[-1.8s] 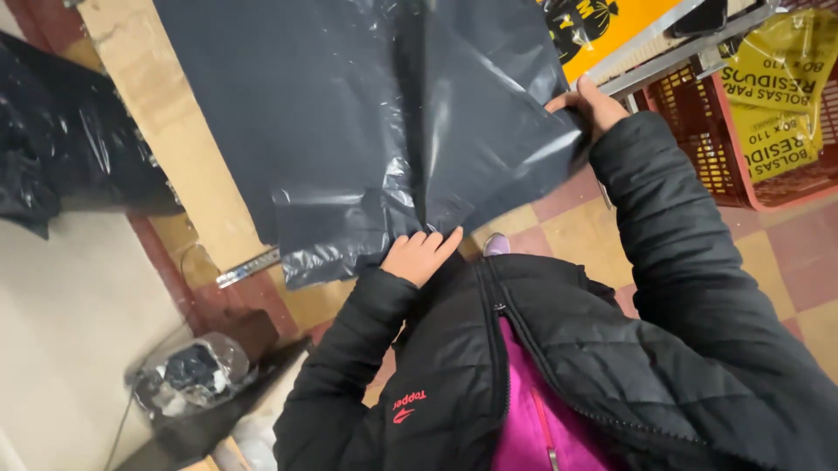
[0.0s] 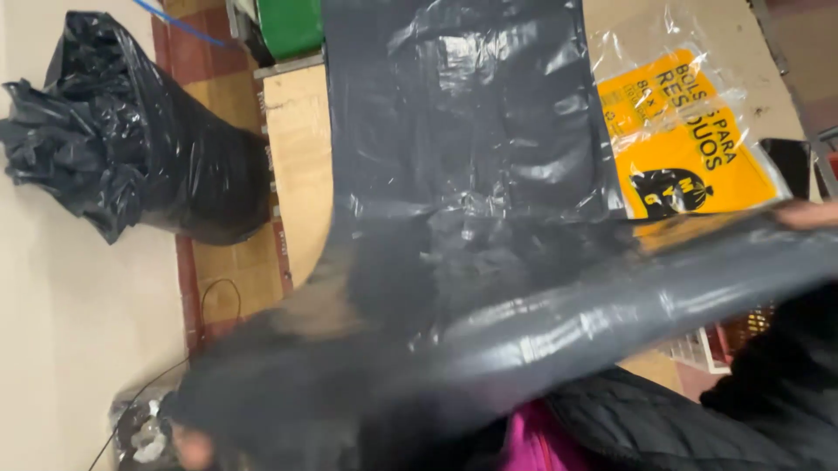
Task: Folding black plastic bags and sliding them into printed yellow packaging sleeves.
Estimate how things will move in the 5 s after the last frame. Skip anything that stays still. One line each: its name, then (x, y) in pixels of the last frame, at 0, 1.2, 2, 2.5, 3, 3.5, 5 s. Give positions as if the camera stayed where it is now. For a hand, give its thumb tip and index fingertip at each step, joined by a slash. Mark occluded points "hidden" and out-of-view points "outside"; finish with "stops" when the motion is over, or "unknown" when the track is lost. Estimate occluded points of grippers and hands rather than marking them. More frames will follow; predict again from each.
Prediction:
black plastic bag: (465, 249) (429, 119) (430, 138) (452, 158) (454, 151) (455, 143) (483, 166)
left hand: (319, 344)/(330, 329) (417, 226)/(394, 185) (475, 168)/(479, 164) (280, 76)/(324, 90) (336, 82)/(330, 73) (298, 119)/(299, 111) (427, 168)/(427, 187)
right hand: (793, 221)/(763, 202) (584, 209)/(587, 205) (542, 21)/(549, 18) (591, 99)/(583, 94) (545, 56)/(543, 36) (587, 89)/(569, 78) (509, 212)/(502, 221)

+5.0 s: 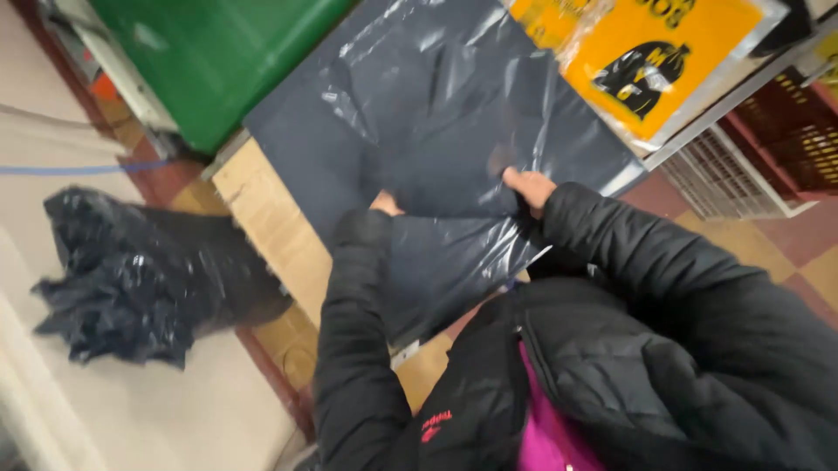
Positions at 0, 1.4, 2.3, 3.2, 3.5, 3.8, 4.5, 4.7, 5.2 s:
black plastic bag: (458, 144) outside outside stops
black plastic bag: (412, 249) (412, 249) (445, 220) (434, 179) (440, 173) (444, 163) (513, 161) (514, 156) (535, 195)
left hand: (407, 175)/(416, 192) (397, 191)/(370, 175) (241, 221)/(290, 194) (320, 272)/(314, 266) (415, 232)/(395, 214) (438, 226)/(402, 191) (431, 178)/(445, 200) (451, 179)/(437, 189) (532, 162)/(523, 149)
right hand: (504, 180)/(501, 190) outside (511, 73)/(506, 61) (552, 94)/(533, 92) (482, 188)/(469, 157) (474, 143)/(471, 102) (533, 213)/(522, 218) (556, 203)/(536, 208) (594, 154)/(602, 101)

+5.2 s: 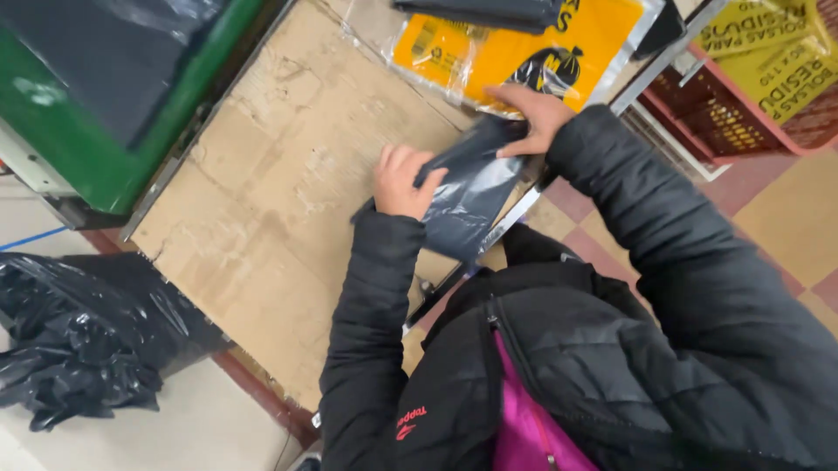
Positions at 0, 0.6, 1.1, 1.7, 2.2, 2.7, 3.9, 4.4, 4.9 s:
black plastic bag: (465, 190) (597, 179) (674, 138) (498, 148) (338, 177) (411, 195) (363, 271) (400, 276) (473, 274)
yellow printed packaging sleeve: (530, 59) (530, 59) outside (446, 192) (223, 313) (225, 298) (210, 297) (299, 302) (523, 258)
left hand: (441, 167)/(429, 156) (542, 76)/(546, 70) (556, 41)/(549, 42) (527, 224)/(502, 202) (320, 284)/(312, 279) (320, 263)/(317, 275) (310, 325)/(300, 324) (397, 341)/(376, 331) (503, 344)/(509, 348)
right hand: (501, 146)/(497, 92) (663, 176)/(657, 159) (753, 136)/(745, 119) (498, 130)/(467, 100) (338, 180)/(350, 160) (434, 177)/(430, 170) (315, 210)/(313, 204) (398, 234)/(402, 230) (503, 301)/(453, 267)

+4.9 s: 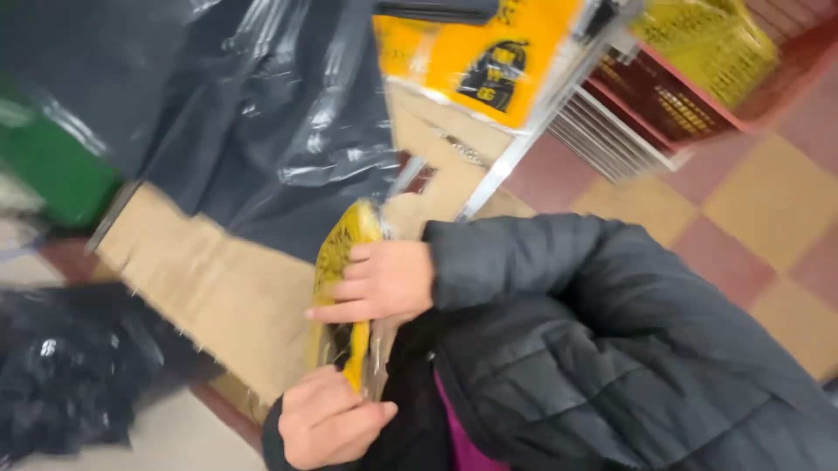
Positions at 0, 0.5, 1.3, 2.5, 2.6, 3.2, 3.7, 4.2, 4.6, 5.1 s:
black plastic bag: (360, 314) (787, 80) hidden hidden hidden hidden hidden hidden hidden hidden
yellow printed packaging sleeve: (351, 298) (809, 70) hidden hidden hidden hidden hidden hidden hidden hidden
black plastic bag: (229, 111) (229, 111) (293, 127) (334, 191) (332, 198) (405, 368) (337, 160) (339, 181) (336, 183) (345, 177)
left hand: (381, 382)/(377, 385) (428, 223)/(431, 214) (404, 280)/(384, 275) (336, 314)/(343, 312) (319, 329)/(334, 321) outside (302, 294)/(298, 307) (340, 331)/(337, 341) (324, 195)/(285, 182) (255, 181)/(252, 177)
right hand: (386, 338)/(330, 309) (824, 99)/outside (373, 11)/outside (507, 180)/(483, 160) (501, 180)/(484, 170) (676, 99)/(654, 100) (468, 75)/(480, 88) (519, 139)/(518, 110) (370, 144)/(344, 125) (339, 21)/outside

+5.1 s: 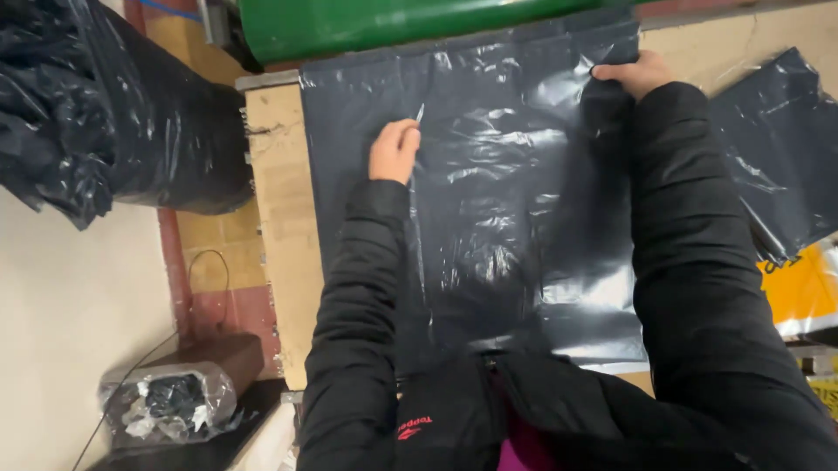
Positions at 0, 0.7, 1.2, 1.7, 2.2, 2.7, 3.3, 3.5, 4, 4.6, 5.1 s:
black plastic bag: (478, 196) (484, 252) (482, 212) (490, 229) (497, 227) (538, 253) (576, 276) (587, 299) (461, 283) (469, 122) (471, 117)
left hand: (410, 130)/(409, 121) (322, 177)/(314, 173) (317, 162)/(308, 155) (424, 269)/(422, 248) (404, 304)/(400, 265) (468, 243)/(469, 260) (546, 223)/(536, 199) (586, 256)/(580, 244) (358, 348)/(346, 340) (219, 245)/(217, 245) (179, 3)/outside
right hand: (601, 71)/(626, 56) (651, 162)/(646, 149) (644, 137)/(645, 126) (543, 260)/(555, 232) (523, 262)/(539, 219) (523, 311)/(512, 305) (627, 314)/(637, 302) (643, 281)/(682, 242) (537, 259)/(528, 241) (489, 157)/(510, 156) (486, 156)/(505, 149)

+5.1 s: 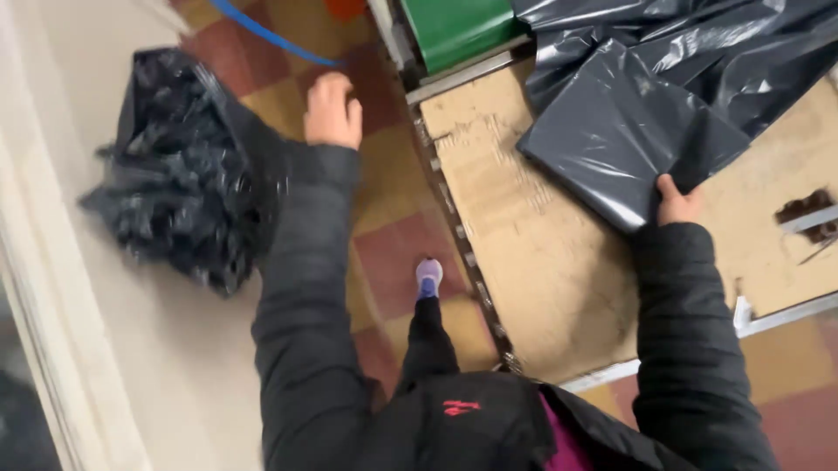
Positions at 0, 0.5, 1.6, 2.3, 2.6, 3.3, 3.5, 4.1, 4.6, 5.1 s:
black plastic bag: (626, 135) (635, 209) (672, 213) (735, 415) (753, 425) (627, 213) (586, 142) (610, 191) (616, 206) (597, 208)
left hand: (352, 103)/(345, 84) outside (566, 271)/(571, 251) (800, 311)/(800, 307) outside (474, 310)/(470, 305) (427, 257)/(423, 252) (361, 43)/(342, 10) (352, 25)/(345, 2) (341, 11)/outside
right hand: (658, 174)/(674, 162) (667, 242)/(679, 237) (711, 250)/(732, 236) (768, 467)/(768, 456) outside/(790, 470) (682, 246)/(675, 223) (637, 185)/(638, 174) (639, 227)/(652, 221) (641, 245)/(651, 242) (628, 245)/(638, 240)

